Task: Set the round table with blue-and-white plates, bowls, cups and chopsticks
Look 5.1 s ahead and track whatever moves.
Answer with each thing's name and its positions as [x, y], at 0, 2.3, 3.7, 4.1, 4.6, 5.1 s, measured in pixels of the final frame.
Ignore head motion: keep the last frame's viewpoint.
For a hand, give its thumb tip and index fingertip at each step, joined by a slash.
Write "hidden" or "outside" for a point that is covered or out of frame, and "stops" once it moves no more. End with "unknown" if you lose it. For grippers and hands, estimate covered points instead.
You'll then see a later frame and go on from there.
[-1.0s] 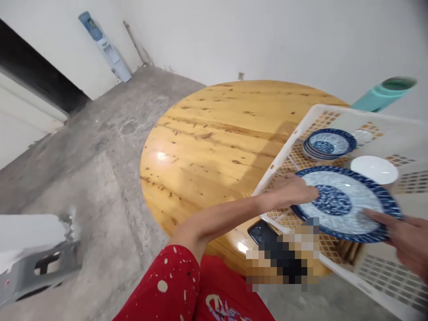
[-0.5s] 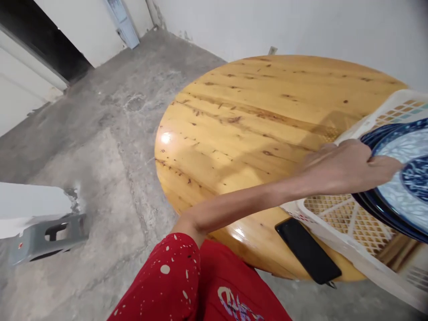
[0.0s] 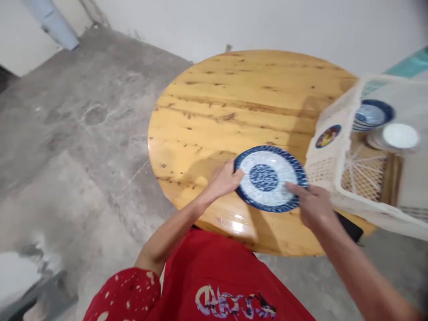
stack of blue-and-white plates: [269, 178] [263, 116] [261, 119] stops
left hand: [241, 169]/[243, 171] [242, 114]/[243, 117] [178, 192]/[180, 191] [195, 206]/[199, 203] [206, 216]/[209, 214] [206, 222]/[209, 219]
right hand: [285, 184]/[285, 187] [269, 125]/[267, 129] [249, 222]/[247, 221] [258, 237]/[254, 234] [267, 248]/[260, 242] [258, 246]/[253, 240]

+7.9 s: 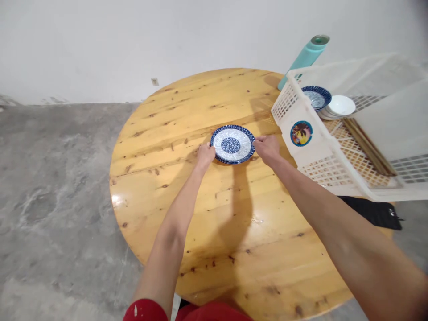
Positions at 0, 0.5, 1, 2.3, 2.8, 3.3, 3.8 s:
blue-and-white plate: [232, 144] [232, 143] [249, 152] [258, 239] [249, 236] [247, 233] [249, 232]
right hand: [256, 146]/[251, 148] [253, 146]/[252, 143] [281, 157]/[283, 157] [290, 244]/[288, 243] [279, 241]/[277, 239] [278, 237]/[276, 236] [287, 244]/[285, 245]

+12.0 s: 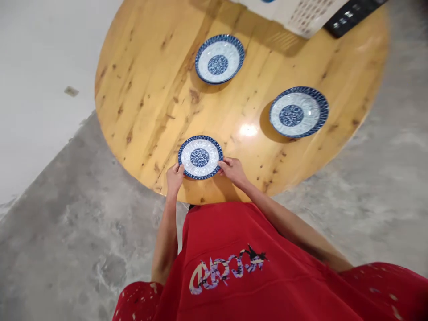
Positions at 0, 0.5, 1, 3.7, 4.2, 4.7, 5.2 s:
blue-and-white plate: hidden hidden hidden [214, 88] [194, 147] [203, 207] [180, 243]
right hand: [218, 162]/[218, 167] [216, 163]/[216, 169] [216, 163]/[215, 168] [235, 114]/[240, 113] [216, 168]/[224, 171] [217, 221]/[223, 220] [194, 253]/[198, 248]

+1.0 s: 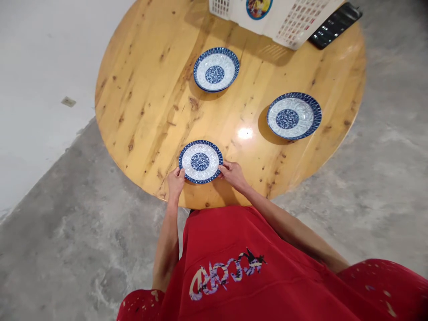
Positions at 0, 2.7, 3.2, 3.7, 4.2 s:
blue-and-white plate: hidden [214, 95] [199, 152] [210, 211] [187, 250]
right hand: [218, 166]/[217, 171] [235, 119]/[240, 119] [221, 172]/[229, 174] [225, 225]/[230, 224] [203, 260]/[205, 255]

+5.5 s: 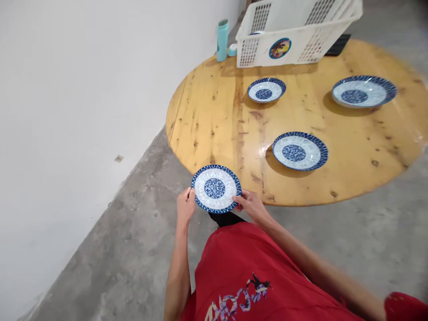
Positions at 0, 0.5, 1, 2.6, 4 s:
blue-and-white plate: [215, 188] [203, 156] [203, 140] [207, 136] [211, 134]
left hand: [194, 190]/[189, 200] [185, 154]/[180, 160] [190, 133]/[184, 137] [197, 127]/[192, 130] [201, 126]/[195, 128]
right hand: [232, 197]/[234, 199] [213, 166]/[213, 169] [208, 152]/[207, 154] [210, 151]/[207, 149] [213, 147]/[212, 147]

